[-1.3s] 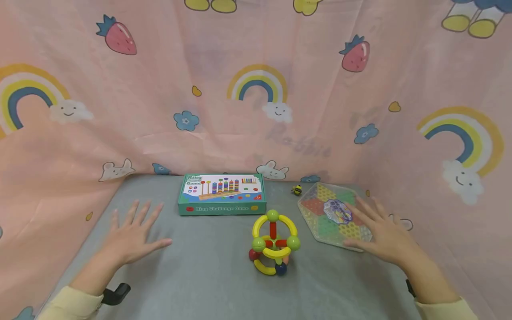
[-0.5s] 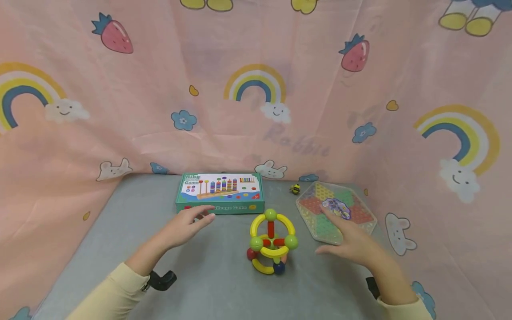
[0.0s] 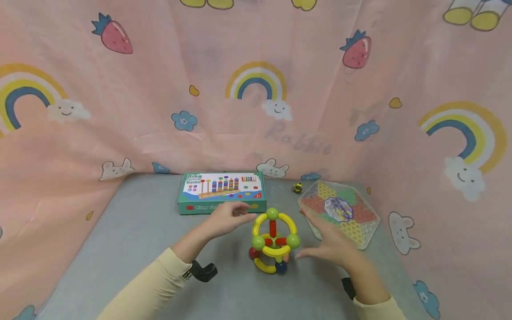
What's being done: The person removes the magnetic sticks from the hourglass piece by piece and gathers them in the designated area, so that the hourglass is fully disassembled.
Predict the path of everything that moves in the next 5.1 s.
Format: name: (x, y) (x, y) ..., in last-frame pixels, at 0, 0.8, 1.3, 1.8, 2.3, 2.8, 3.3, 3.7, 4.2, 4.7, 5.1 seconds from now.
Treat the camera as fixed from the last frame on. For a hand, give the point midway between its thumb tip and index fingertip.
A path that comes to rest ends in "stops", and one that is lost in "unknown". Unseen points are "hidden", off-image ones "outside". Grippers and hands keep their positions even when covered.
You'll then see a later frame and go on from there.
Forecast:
yellow curved magnetic stick: (258, 222) (259, 224) (258, 224) (258, 223) (256, 221) (257, 217) (248, 206) (235, 214) (214, 228) (203, 243) (196, 249)
left hand: (261, 212) (275, 217) (275, 216) (274, 216) (270, 218) (271, 222) (264, 206) (249, 214) (227, 229) (215, 245) (206, 252)
right hand: (304, 228) (291, 234) (292, 233) (292, 233) (293, 233) stops

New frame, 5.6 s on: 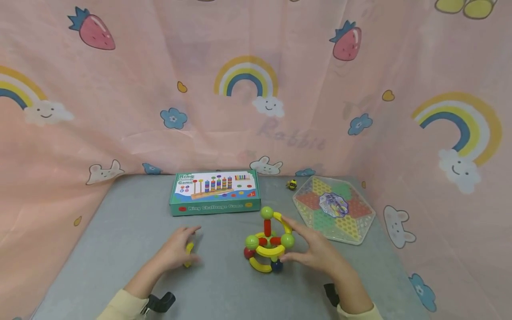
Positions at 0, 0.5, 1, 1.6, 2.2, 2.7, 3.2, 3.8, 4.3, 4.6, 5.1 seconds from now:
green magnetic ball: (252, 242) (252, 242) (252, 243) (251, 241) (242, 226) (214, 215) (195, 223) (193, 227) stops
left hand: (211, 241) (261, 242) (267, 248) (266, 246) (258, 227) (228, 217) (209, 221) (208, 224) (260, 249) (264, 244) (270, 238)
right hand: (288, 236) (287, 243) (287, 243) (287, 242) (288, 234) (291, 231) (292, 230) (291, 229) (294, 224) stops

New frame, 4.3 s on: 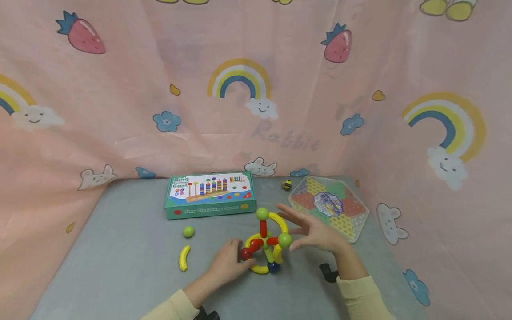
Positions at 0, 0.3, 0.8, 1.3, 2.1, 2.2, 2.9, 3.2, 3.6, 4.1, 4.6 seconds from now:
yellow curved magnetic stick: (277, 253) (277, 253) (277, 253) (277, 253) (268, 247) (268, 247) (247, 250) (232, 241) (227, 238) (200, 245) (191, 253)
left hand: (256, 250) (260, 245) (266, 238) (275, 250) (285, 246) (285, 246) (262, 233) (244, 227) (240, 237) (215, 244) (206, 252)

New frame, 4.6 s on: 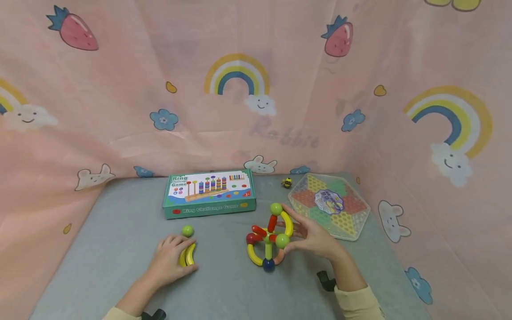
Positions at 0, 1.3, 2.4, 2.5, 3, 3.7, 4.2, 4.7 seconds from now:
green magnetic ball: (282, 241) (282, 241) (282, 241) (275, 247) (274, 247) (273, 247) (271, 246) (267, 240)
green magnetic ball: (276, 209) (276, 209) (276, 209) (276, 209) (276, 209) (284, 220) stops
left hand: (206, 252) (261, 243) (267, 225) (279, 232) (290, 246) (289, 246) (286, 246) (282, 241)
right hand: (288, 223) (292, 224) (292, 223) (292, 223) (293, 223) (293, 218) stops

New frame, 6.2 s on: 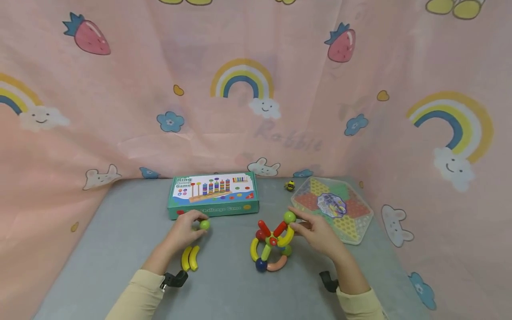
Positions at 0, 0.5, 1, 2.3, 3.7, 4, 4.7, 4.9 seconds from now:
yellow curved magnetic stick: (286, 238) (286, 238) (286, 238) (286, 238) (277, 247) (276, 248) (227, 220) (227, 222)
green magnetic ball: (290, 217) (290, 217) (289, 217) (290, 226) (282, 231) stops
left hand: (216, 225) (213, 229) (243, 230) (267, 241) (283, 237) (283, 236) (241, 210) (242, 219)
right hand: (295, 216) (295, 216) (296, 215) (295, 224) (287, 230) stops

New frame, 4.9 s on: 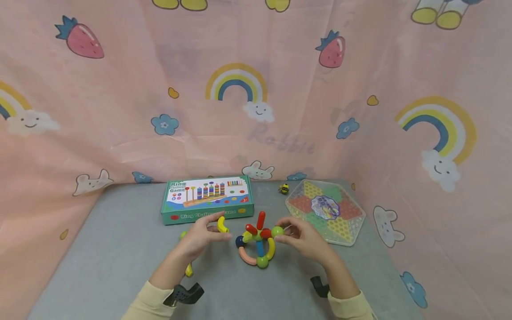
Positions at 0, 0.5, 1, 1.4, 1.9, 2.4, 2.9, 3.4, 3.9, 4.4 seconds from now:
yellow curved magnetic stick: (222, 225) (222, 232) (218, 237) (198, 255) (194, 262) stops
green magnetic ball: (278, 232) (277, 232) (277, 232) (277, 232) (277, 232) (278, 232) (278, 233) (278, 234) (274, 243) (256, 241)
left hand: (237, 222) (238, 229) (234, 232) (215, 253) (210, 260) (214, 253) (257, 240) (269, 234) (272, 236) (263, 234)
right hand: (281, 231) (281, 231) (281, 231) (281, 232) (282, 232) (281, 232) (280, 227) (289, 222) (275, 238) (276, 249)

